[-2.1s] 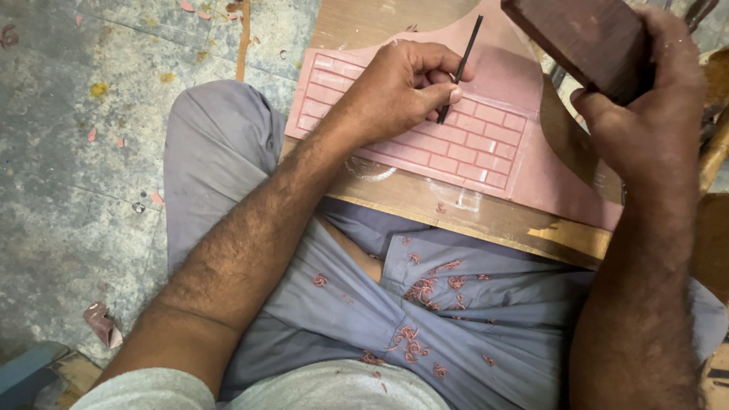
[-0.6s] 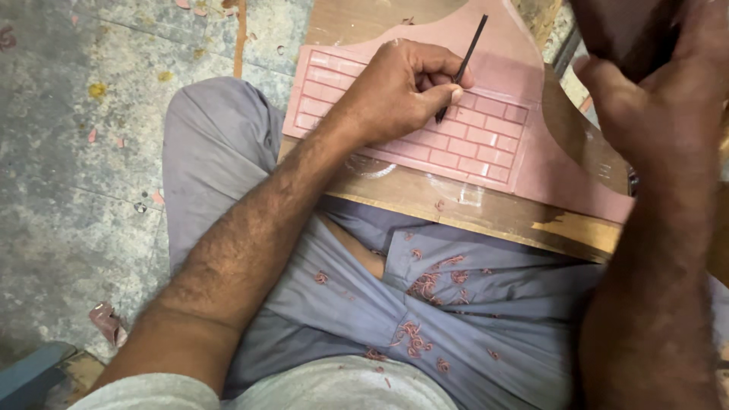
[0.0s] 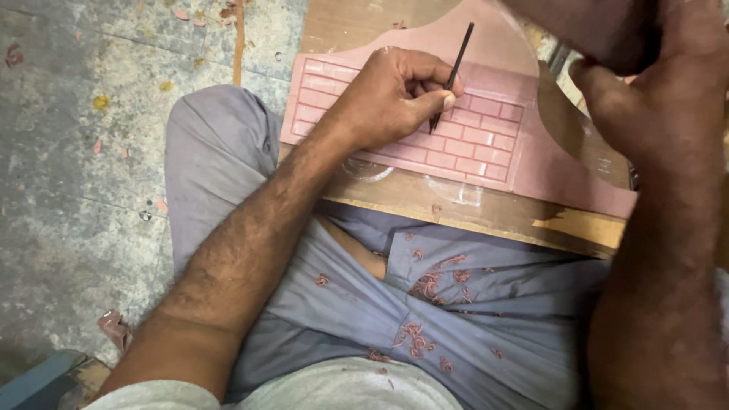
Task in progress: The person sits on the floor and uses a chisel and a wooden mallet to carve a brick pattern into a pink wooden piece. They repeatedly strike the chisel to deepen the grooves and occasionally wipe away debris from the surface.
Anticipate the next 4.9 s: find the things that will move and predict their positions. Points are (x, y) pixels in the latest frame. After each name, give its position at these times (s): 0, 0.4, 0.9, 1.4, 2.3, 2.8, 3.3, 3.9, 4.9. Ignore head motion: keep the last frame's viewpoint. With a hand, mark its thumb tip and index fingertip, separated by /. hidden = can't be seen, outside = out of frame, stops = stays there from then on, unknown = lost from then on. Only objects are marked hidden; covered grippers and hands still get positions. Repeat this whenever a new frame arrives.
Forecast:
thin dark metal chisel: (453, 75) (454, 81) (454, 86) (431, 100) (476, 85) (504, 76) (547, 143) (539, 155) (524, 156)
dark wooden block mallet: (604, 25) (573, 32) (561, 33) (556, 38) (553, 44) (660, 42) (672, 185) (672, 190) (619, 198)
left hand: (452, 98)/(458, 96) (452, 102)/(460, 99) (452, 105)/(457, 104) (433, 114)/(434, 126) (435, 123)/(438, 132) (490, 102)/(497, 101) (514, 151)/(533, 158) (506, 161)/(524, 167) (497, 162)/(515, 167)
right hand: (592, 70)/outside (589, 77)/(618, 5) (567, 82)/(605, 2) (546, 96)/(590, 23) (549, 101)/(593, 30) (611, 89)/(697, 13) (581, 219)/(695, 181) (573, 225)/(701, 207) (550, 231)/(665, 204)

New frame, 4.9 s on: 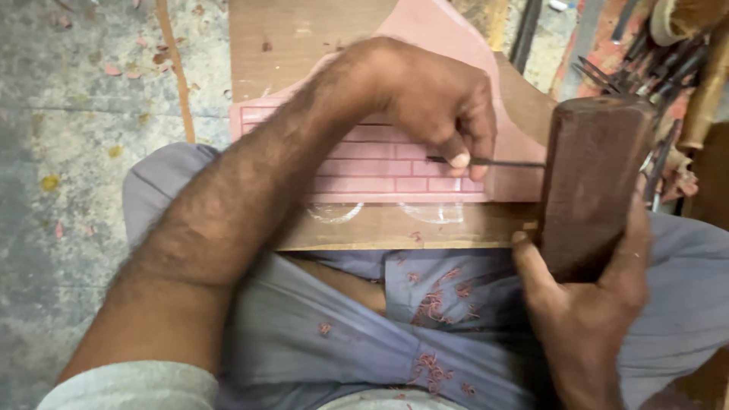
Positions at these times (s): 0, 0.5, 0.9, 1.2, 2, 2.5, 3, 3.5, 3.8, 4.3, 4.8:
thin dark metal chisel: (486, 162) (495, 159) (476, 158) (460, 153) hidden hidden (213, 44) (218, 46) (236, 27) (379, 39) (385, 33)
dark wooden block mallet: (592, 194) (641, 188) (600, 192) (563, 192) (532, 8) (504, 28) (501, 24) (500, 20) (500, 19) outside outside
left hand: (460, 174)/(480, 175) (467, 173)/(487, 174) (457, 175)/(474, 172) (445, 169)/(446, 170) (481, 279)/(472, 266) outside/(220, 19) (205, 23)/(230, 51) (210, 24)/(236, 53) (232, 9)/(256, 26) (391, 59)/(396, 43) (392, 61)/(399, 38)
right hand: (528, 236)/(640, 197) (541, 226)/(663, 203) (522, 228)/(631, 187) (517, 240)/(599, 185) (514, 56)/outside (497, 84)/outside (495, 83)/outside (490, 82)/outside (490, 82)/(527, 2) outside outside

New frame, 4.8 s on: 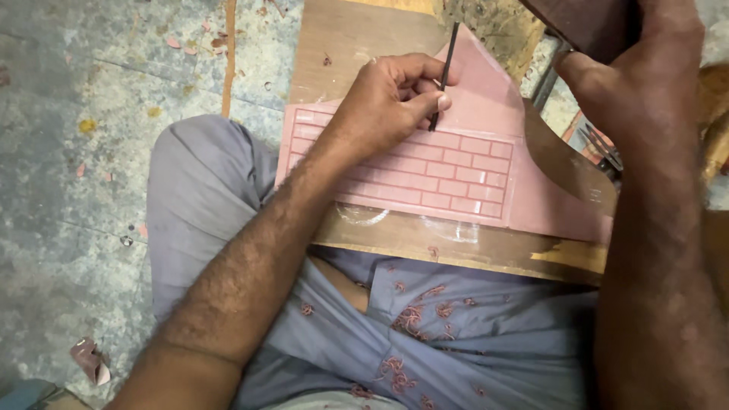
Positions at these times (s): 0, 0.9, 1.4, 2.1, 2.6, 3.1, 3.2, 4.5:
thin dark metal chisel: (444, 76) (448, 84) (448, 89) (444, 99) (426, 69) (442, 82) (432, 77) (435, 172)
dark wooden block mallet: (592, 23) (611, 43) (603, 48) (595, 55) (561, 49) (553, 55) (558, 54) (487, 244)
left hand: (445, 101)/(455, 82) (445, 108)/(455, 92) (446, 111)/(456, 100) (447, 116)/(453, 110) (431, 87)/(439, 78) (445, 104)/(451, 94) (441, 100)/(443, 86) (420, 172)/(449, 159)
right hand: (580, 63)/(606, 3) (579, 76)/(601, 22) (574, 80)/(604, 21) (568, 87)/(603, 19) (567, 105)/(597, 19) (566, 111)/(587, 40) (565, 112)/(602, 35) (510, 279)/(539, 209)

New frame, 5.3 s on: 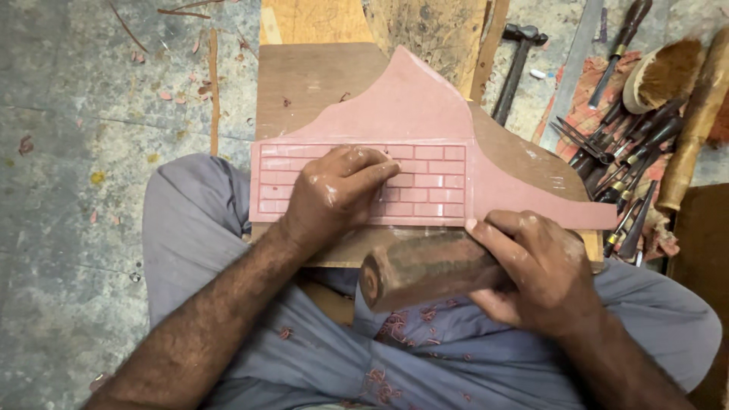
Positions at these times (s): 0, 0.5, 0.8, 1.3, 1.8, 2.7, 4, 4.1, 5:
thin dark metal chisel: (383, 178) (381, 178) (380, 179) (386, 128) (346, 121) (286, 110) (278, 101) (272, 93) (334, 128)
dark wooden block mallet: (444, 269) (443, 250) (443, 243) (559, 148) (566, 150) (570, 161) (589, 60) (593, 52) (492, 88)
left hand: (378, 180)/(393, 169) (378, 182)/(389, 167) (378, 183)/(389, 167) (395, 124)/(409, 146) (352, 146)/(359, 174) (294, 109)/(301, 108) (283, 91)/(303, 125) (280, 90)/(302, 104) (345, 125)/(351, 140)
right hand: (474, 285)/(476, 218) (466, 278)/(471, 208) (470, 274)/(471, 205) (540, 190)/(587, 146) (543, 187)/(594, 150) (550, 203)/(606, 159) (557, 80)/(597, 38) (533, 47)/(556, 29) (481, 128)/(519, 81)

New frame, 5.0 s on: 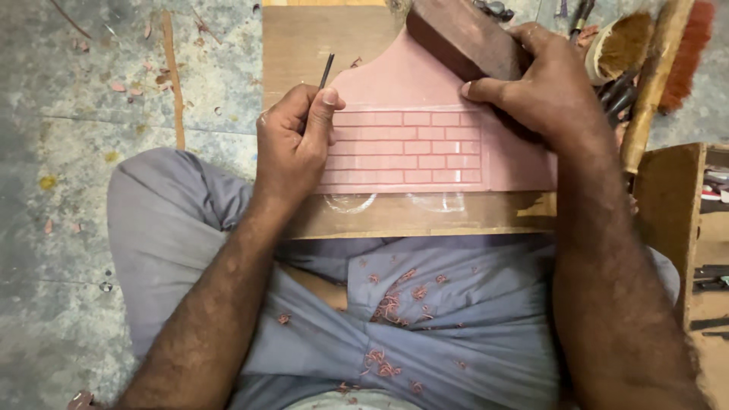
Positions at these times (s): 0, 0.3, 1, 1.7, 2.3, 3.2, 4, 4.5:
thin dark metal chisel: (318, 98) (295, 88) (305, 69) (333, 77) (338, 85) (337, 85) (337, 84) (329, 79)
dark wooden block mallet: (478, 51) (475, 55) (480, 62) (469, 61) (469, 59) (468, 63) (460, 71) (457, 77)
left hand: (331, 93)/(337, 112) (296, 74)/(322, 92) (301, 52)/(324, 40) (331, 74)/(340, 64) (335, 81)/(344, 70) (333, 80)/(340, 69) (334, 80)/(343, 70) (327, 75)/(335, 66)
right hand: (470, 94)/(505, 43) (469, 96)/(509, 40) (469, 100)/(510, 45) (462, 103)/(507, 46) (460, 105)/(499, 48) (464, 115)/(496, 58) (455, 121)/(487, 64) (452, 125)/(489, 65)

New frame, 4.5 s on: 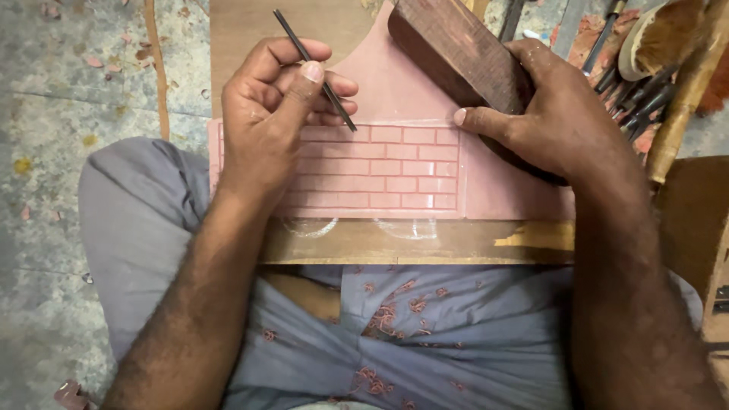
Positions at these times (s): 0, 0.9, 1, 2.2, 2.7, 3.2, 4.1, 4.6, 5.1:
thin dark metal chisel: (316, 71) (313, 71) (315, 72) (279, 58) (342, 85) (347, 81) (349, 86) (351, 92) (355, 97)
dark wooden block mallet: (467, 68) (466, 68) (468, 68) (482, 64) (516, 16) (509, 7) (461, 15) (472, 27) (475, 30)
left hand: (312, 67)/(323, 54) (311, 70)/(321, 54) (313, 70)/(323, 56) (293, 73)/(282, 32) (353, 105)/(357, 67) (351, 99)/(361, 61) (355, 105)/(364, 83) (357, 109)/(367, 93) (358, 115)/(367, 102)
right hand: (456, 126)/(505, 55) (458, 127)/(503, 59) (458, 127)/(504, 58) (472, 126)/(514, 51) (516, 68)/outside (507, 58)/outside (506, 67)/outside (492, 53)/(492, 1) (481, 62)/(489, 5)

